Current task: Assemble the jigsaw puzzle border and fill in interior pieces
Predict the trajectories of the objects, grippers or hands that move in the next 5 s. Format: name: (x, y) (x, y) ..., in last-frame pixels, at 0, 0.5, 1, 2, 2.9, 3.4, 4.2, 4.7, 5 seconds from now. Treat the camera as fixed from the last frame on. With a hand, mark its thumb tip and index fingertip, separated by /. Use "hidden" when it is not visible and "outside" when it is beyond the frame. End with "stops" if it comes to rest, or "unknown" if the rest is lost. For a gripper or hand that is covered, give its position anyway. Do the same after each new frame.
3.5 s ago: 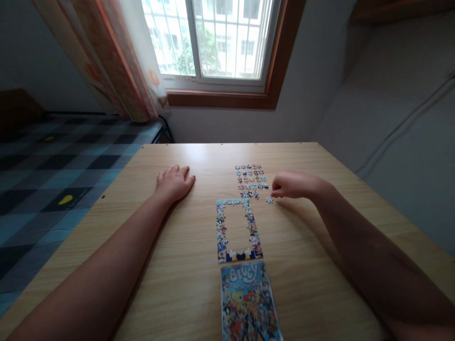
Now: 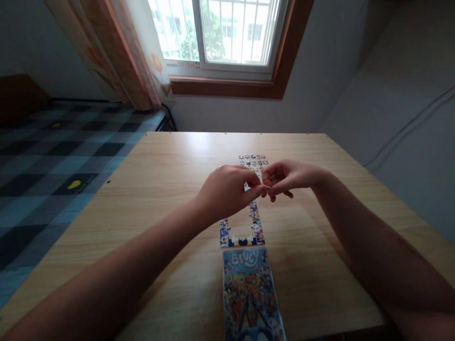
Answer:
light blue puzzle piece: (264, 188) (255, 186) (245, 179) (244, 191) stops
left hand: (263, 188)/(258, 193) (253, 191)/(252, 197) (243, 182)/(241, 188) (234, 187)/(243, 188) (230, 191)/(242, 194) (230, 191)/(241, 194) (244, 194)/(240, 194) (241, 190)/(240, 193) (239, 179)/(239, 184)
right hand: (268, 196)/(269, 190) (258, 194)/(261, 186) (249, 181)/(248, 179) (249, 195)/(245, 197) (244, 197)/(241, 201) (247, 196)/(244, 200) (254, 196)/(251, 203) (254, 195)/(251, 201) (256, 190)/(252, 196)

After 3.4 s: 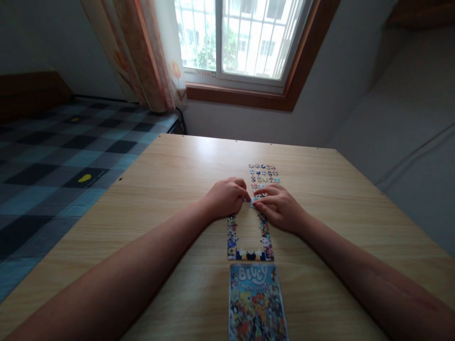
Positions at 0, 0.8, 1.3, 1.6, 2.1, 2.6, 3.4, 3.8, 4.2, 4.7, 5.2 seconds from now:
left hand: (239, 199)/(251, 203) (253, 202)/(249, 202) (251, 198)/(249, 201) (251, 188)/(250, 192) (216, 169)/(210, 178) (215, 168)/(209, 177) (217, 175)/(217, 170) stops
right hand: (258, 206)/(253, 209) (265, 206)/(261, 213) (264, 205)/(261, 211) (267, 200)/(262, 205) (263, 207)/(254, 203) (262, 208)/(254, 205) (293, 177)/(286, 169) (291, 177)/(284, 172) (292, 178)/(283, 172) (284, 180)/(274, 175) (279, 181)/(272, 178)

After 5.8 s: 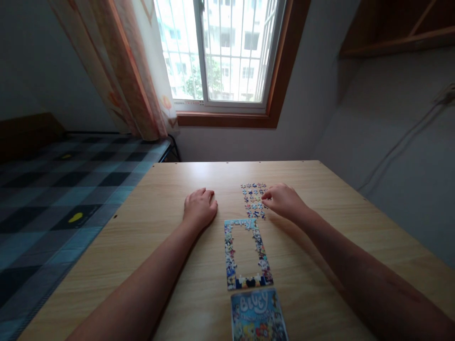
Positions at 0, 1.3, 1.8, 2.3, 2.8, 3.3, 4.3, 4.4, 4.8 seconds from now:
light blue and white puzzle piece: (259, 207) (261, 207) (259, 207) (247, 210) (246, 213) (241, 219) (244, 224) stops
left hand: (214, 200)/(214, 194) (215, 201)/(214, 195) (214, 200)/(215, 195) (212, 197)/(216, 195) (236, 211)/(237, 212) (238, 220)/(238, 220) (236, 224)/(237, 228) stops
right hand: (263, 201)/(262, 203) (261, 208)/(263, 207) (260, 208)/(263, 207) (248, 212)/(248, 212) (246, 213)/(244, 210) (241, 218)/(239, 211) (255, 221)/(249, 223) (254, 224)/(248, 227) (252, 228)/(247, 231)

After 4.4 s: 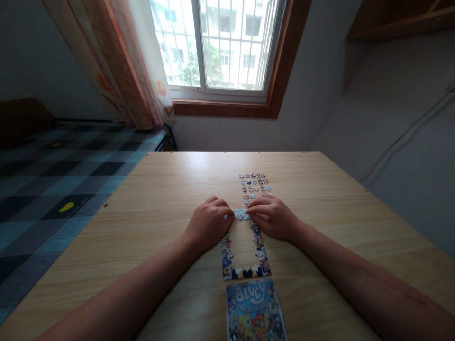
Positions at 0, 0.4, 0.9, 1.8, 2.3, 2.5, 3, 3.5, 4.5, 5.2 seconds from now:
left hand: (233, 215)/(234, 220) (234, 216)/(234, 219) (236, 218)/(239, 219) (226, 206)/(228, 208) (215, 198)/(210, 208) (209, 198)/(199, 209) (212, 198)/(200, 210) (208, 190)/(196, 205) (205, 192)/(196, 207) (204, 193)/(191, 203)
right hand: (251, 215)/(245, 217) (249, 219)/(243, 222) (249, 219)/(243, 222) (263, 202)/(257, 202) (264, 200)/(259, 201) (268, 198)/(266, 205) (269, 200)/(274, 221) (284, 187)/(288, 209) (283, 178)/(277, 182) (263, 188)/(258, 189)

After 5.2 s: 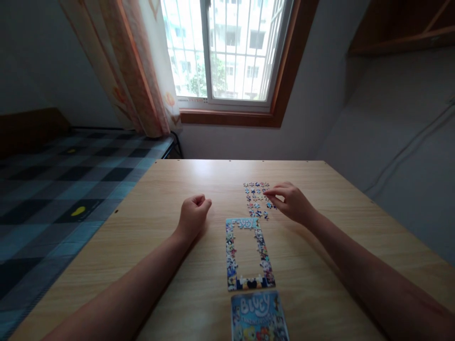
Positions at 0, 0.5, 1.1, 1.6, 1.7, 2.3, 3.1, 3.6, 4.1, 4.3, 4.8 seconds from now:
light blue and white puzzle piece: (257, 207) (257, 207) (257, 206) (257, 207) (260, 206) (262, 204) (261, 206) (246, 200) (236, 206) (234, 208) (229, 205)
left hand: (210, 201)/(198, 210) (211, 201)/(199, 211) (212, 202)/(199, 211) (214, 202)/(202, 212) (214, 202)/(202, 212) (215, 202)/(202, 213) (216, 202)/(203, 213) (222, 206)/(207, 219) (234, 212)/(233, 218) (233, 212)/(232, 218) (229, 207)/(228, 214)
right hand: (268, 197)/(263, 198) (261, 202)/(254, 205) (261, 203)/(258, 205) (259, 207)/(262, 207) (261, 206)/(264, 207) (265, 206)/(260, 206) (262, 207)/(263, 206) (246, 200)/(250, 203) (236, 206)/(239, 208) (234, 209)/(236, 210) (231, 208)/(230, 210)

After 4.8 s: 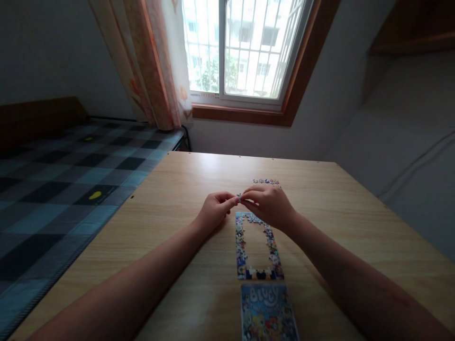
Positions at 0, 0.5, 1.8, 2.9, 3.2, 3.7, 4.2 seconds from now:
light blue and white puzzle piece: (240, 198) (249, 217) stops
left hand: (240, 200)/(238, 206) (237, 203)/(238, 204) (237, 207)/(240, 204) (235, 203)/(230, 192) (233, 203)/(227, 190) (224, 195)/(216, 183) (215, 182)/(207, 173)
right hand: (242, 200)/(240, 202) (251, 216)/(248, 219) (281, 190)/(277, 185) (302, 183)/(303, 176) (296, 189)/(299, 180) (297, 191)/(292, 181) (293, 181)/(289, 176)

